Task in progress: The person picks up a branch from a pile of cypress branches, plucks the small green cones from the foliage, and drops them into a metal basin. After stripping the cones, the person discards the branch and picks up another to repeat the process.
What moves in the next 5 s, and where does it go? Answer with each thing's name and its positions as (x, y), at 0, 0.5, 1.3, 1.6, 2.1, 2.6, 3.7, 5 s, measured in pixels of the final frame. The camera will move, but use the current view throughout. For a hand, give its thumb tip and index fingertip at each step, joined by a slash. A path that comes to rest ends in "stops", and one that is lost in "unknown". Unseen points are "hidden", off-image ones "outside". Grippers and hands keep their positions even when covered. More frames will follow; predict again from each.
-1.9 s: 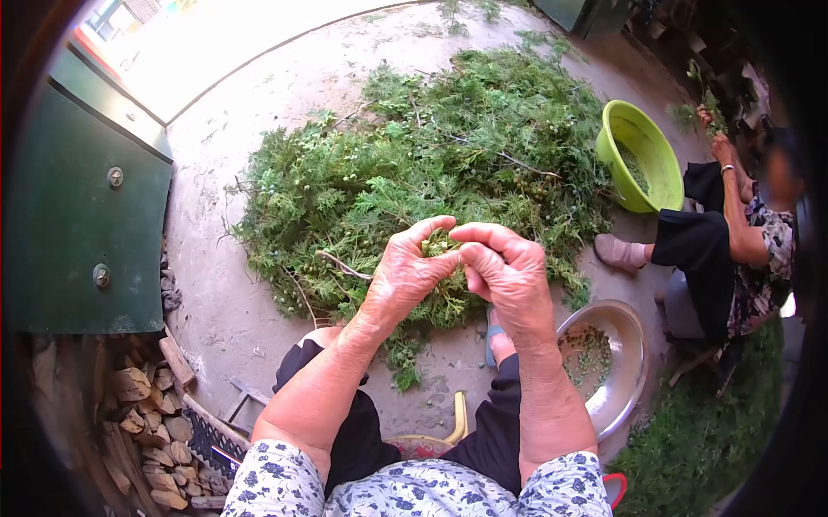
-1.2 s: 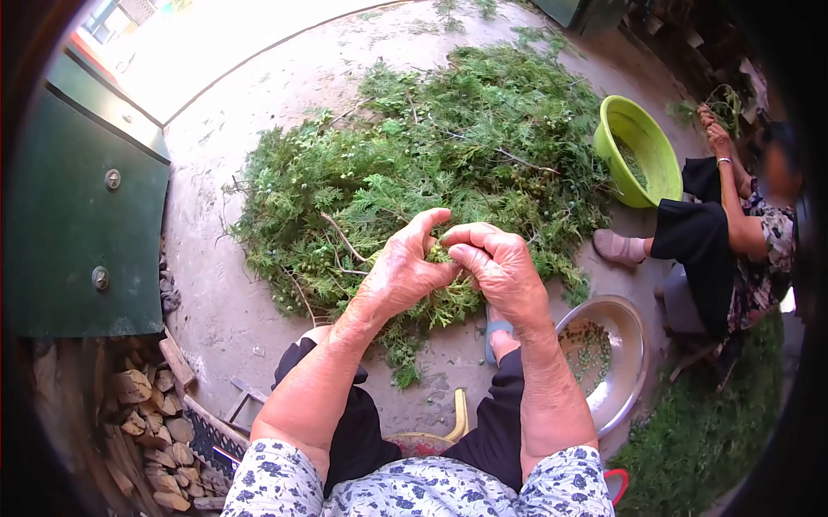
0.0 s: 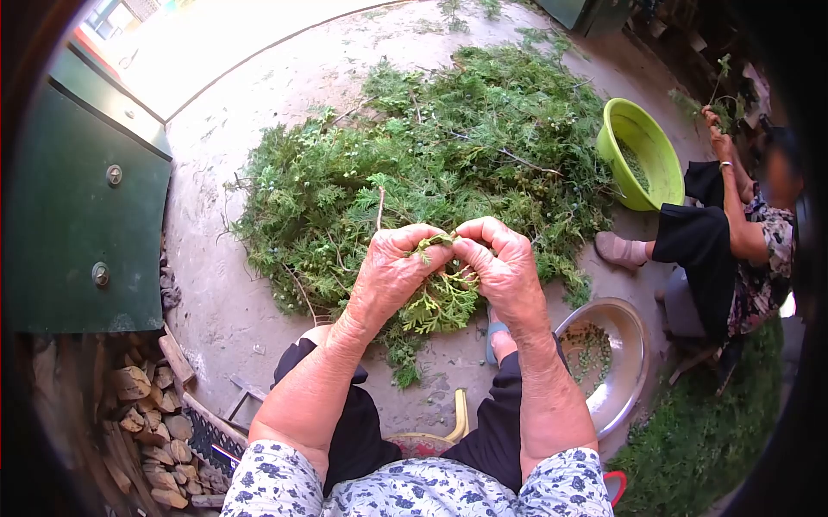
cypress branch with yellow-green foliage: (436, 274) (436, 278) (434, 281) (436, 282) (410, 242) (423, 232) (465, 243) (452, 253)
left hand: (451, 253)/(452, 247) (452, 254)/(453, 250) (459, 258)/(465, 257) (459, 247)/(456, 250) (371, 198)/(384, 201) (380, 200)/(387, 205) (468, 252)/(465, 239) (462, 256)/(464, 253)
right hand: (459, 243)/(456, 239) (453, 248)/(452, 235) (442, 258)/(439, 243) (499, 217)/(486, 216) (510, 229)/(497, 226) (457, 244)/(454, 249) (502, 224)/(494, 235) (471, 236)/(466, 239)

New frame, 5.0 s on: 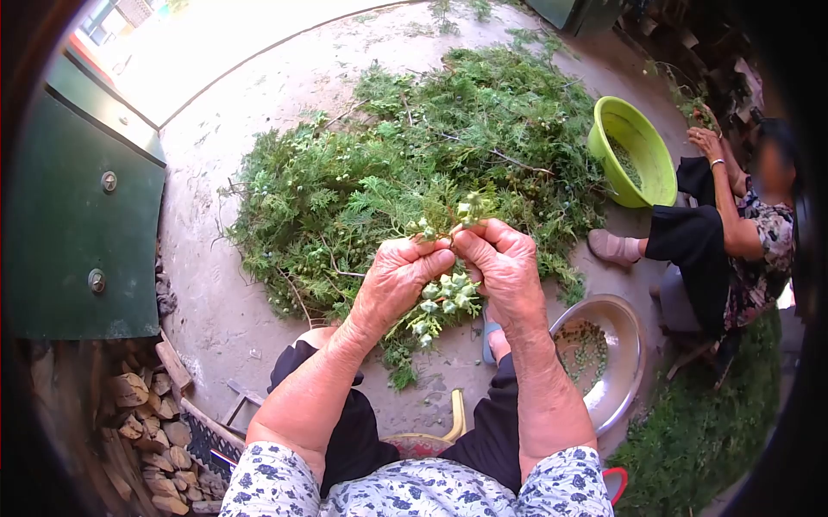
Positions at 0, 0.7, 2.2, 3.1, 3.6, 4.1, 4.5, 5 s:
cypress branch with yellow-green foliage: (442, 252) (430, 249) (441, 231) (453, 262) (450, 262) (447, 247) stops
left hand: (452, 254)/(455, 252) (439, 245)/(443, 240) (451, 253)/(445, 243) (452, 256)/(437, 272) (450, 261)/(435, 272) (443, 241)/(428, 261) (449, 243)/(430, 261) (442, 235)/(436, 253)
right hand: (460, 235)/(456, 237) (457, 242)/(458, 239) (456, 246)/(461, 231) (470, 251)/(461, 231) (459, 245)/(454, 237) (511, 213)/(504, 218) (470, 235)/(465, 226) (533, 206)/(517, 205)

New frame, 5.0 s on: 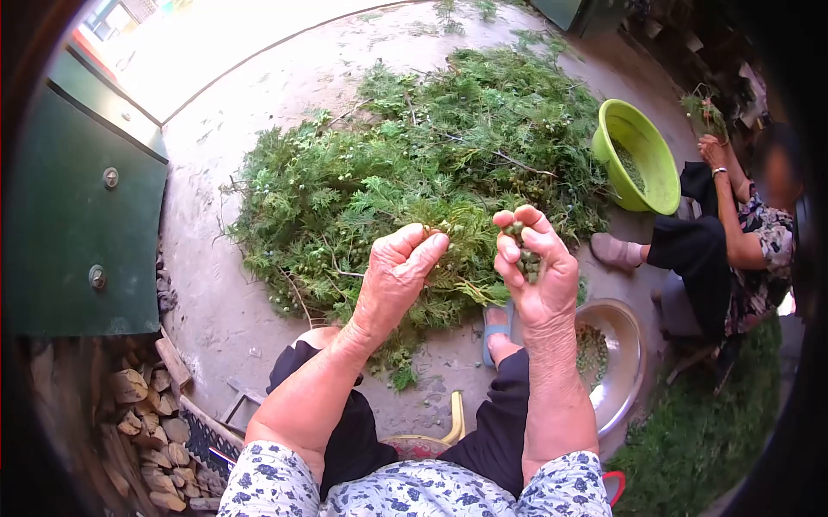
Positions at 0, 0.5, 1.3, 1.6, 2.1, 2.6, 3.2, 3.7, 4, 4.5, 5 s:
cypress branch with yellow-green foliage: (449, 252) (450, 256) (452, 261) (451, 261) (443, 261) (443, 267) (423, 253) (417, 264) (423, 284) (431, 363) (449, 395)
handful of small green cones: (521, 252) hidden hidden (493, 281) (496, 264) (497, 276) (572, 253) (597, 356) hidden hidden hidden
left hand: (445, 239)/(438, 257) (446, 237)/(449, 243) (449, 247)/(456, 243) (452, 252)/(455, 239) (437, 233)/(441, 227) (457, 238)/(468, 235) (405, 214)/(403, 218) (375, 220)/(382, 222) (381, 245)/(381, 253) (393, 335)/(395, 337) (416, 363)/(419, 371)
right hand: (537, 211)/(521, 210) (467, 247)/(464, 242) (469, 255)/(467, 242) (469, 245)/(464, 240) (497, 232)/(487, 224) (487, 241)/(474, 228) (582, 225)/(570, 221) (615, 347)/(612, 342) (626, 368)/(625, 362) (646, 379)/(650, 372) (596, 421)/(604, 406)

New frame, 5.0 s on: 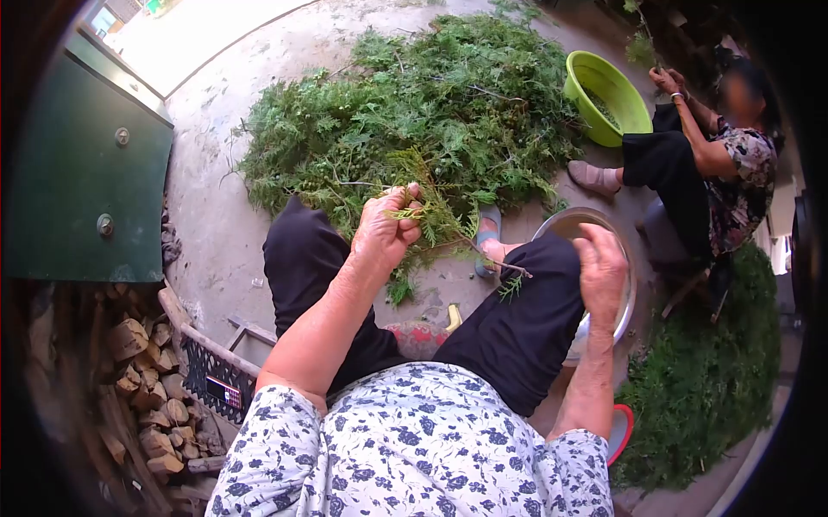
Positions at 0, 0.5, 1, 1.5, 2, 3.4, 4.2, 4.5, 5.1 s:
cypress branch with yellow-green foliage: (440, 217) (451, 218) (395, 252) (409, 268) (417, 288) (406, 290) (403, 296) stops
left hand: (409, 185)/(412, 192) (385, 206)/(386, 204) (357, 203)/(403, 212) (420, 237)/(420, 219) (430, 260)/(431, 241) (431, 259)/(436, 255) (431, 249)/(438, 251) stops
right hand: (582, 239)/(586, 225) (466, 251)/(466, 245) (446, 264)/(445, 254) (485, 252)/(479, 235) (431, 257)/(435, 244) (445, 251)/(442, 249) (450, 242)/(446, 240) (469, 231)/(461, 229) (459, 242)/(453, 242)

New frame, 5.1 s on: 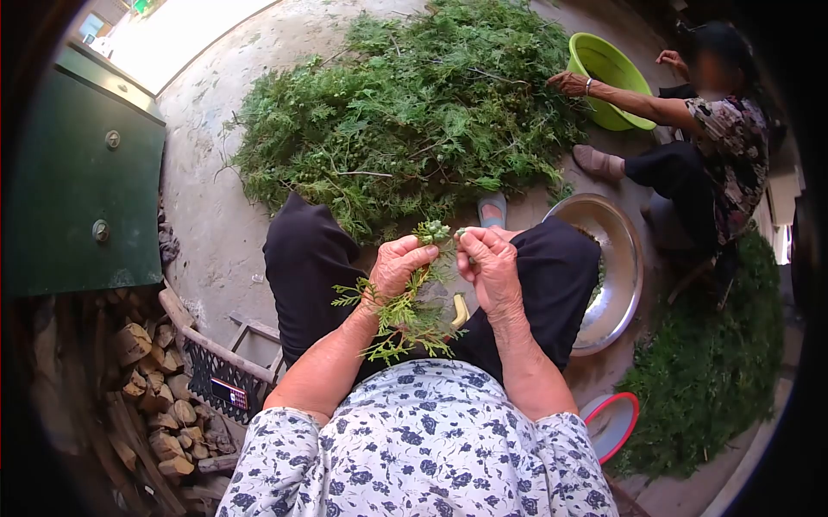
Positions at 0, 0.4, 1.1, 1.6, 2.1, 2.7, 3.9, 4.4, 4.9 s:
cypress branch with yellow-green foliage: (406, 297) (412, 292) (422, 309) (420, 312) (416, 319) (415, 315) (403, 292) (370, 268) (357, 274)
left hand: (434, 248)/(441, 247) (434, 238)/(442, 234) (449, 257)/(455, 264) (443, 263)/(449, 266) (446, 271)/(445, 280) (435, 255)/(443, 267) (390, 217)/(406, 217) (363, 201)/(375, 198) (358, 195)/(373, 195)
right hand: (467, 237)/(460, 236) (635, 256)/(636, 250) (460, 235)/(468, 233) (481, 232)/(471, 229) (455, 258)/(454, 254) (469, 245)/(466, 236) (627, 236)/(610, 223) (621, 300)/(618, 296) (558, 262)/(557, 245)

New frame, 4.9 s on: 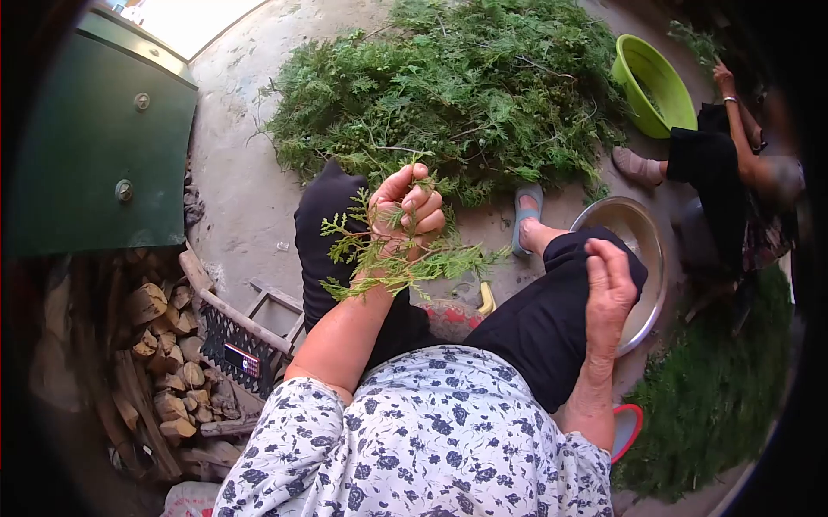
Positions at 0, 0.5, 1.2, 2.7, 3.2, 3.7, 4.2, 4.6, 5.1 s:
cypress branch with yellow-green foliage: (395, 252) (413, 146) (427, 40) hidden hidden hidden hidden hidden hidden
long-stemmed cypress branch with bluish cones: hidden hidden hidden (331, 135) (404, 35) (411, 50) (439, 69) (444, 60) (461, 64)
left hand: (403, 170)/(420, 172) (378, 127)/(389, 122) (294, 70)/(301, 69) (242, 98)/(246, 95) (350, 39)/(358, 37) (403, 34)/(402, 34) (445, 39)/(443, 40) (450, 39)/(450, 42) (464, 48)/(466, 54)
right hand: (598, 264)/(599, 246) (503, 231)/(499, 228) (511, 40)/(503, 43) (361, 152)/(364, 156) (444, 90)/(440, 99) (430, 141)/(428, 148) (425, 140)/(422, 160) (498, 70)/(495, 75) (494, 69)/(498, 53)

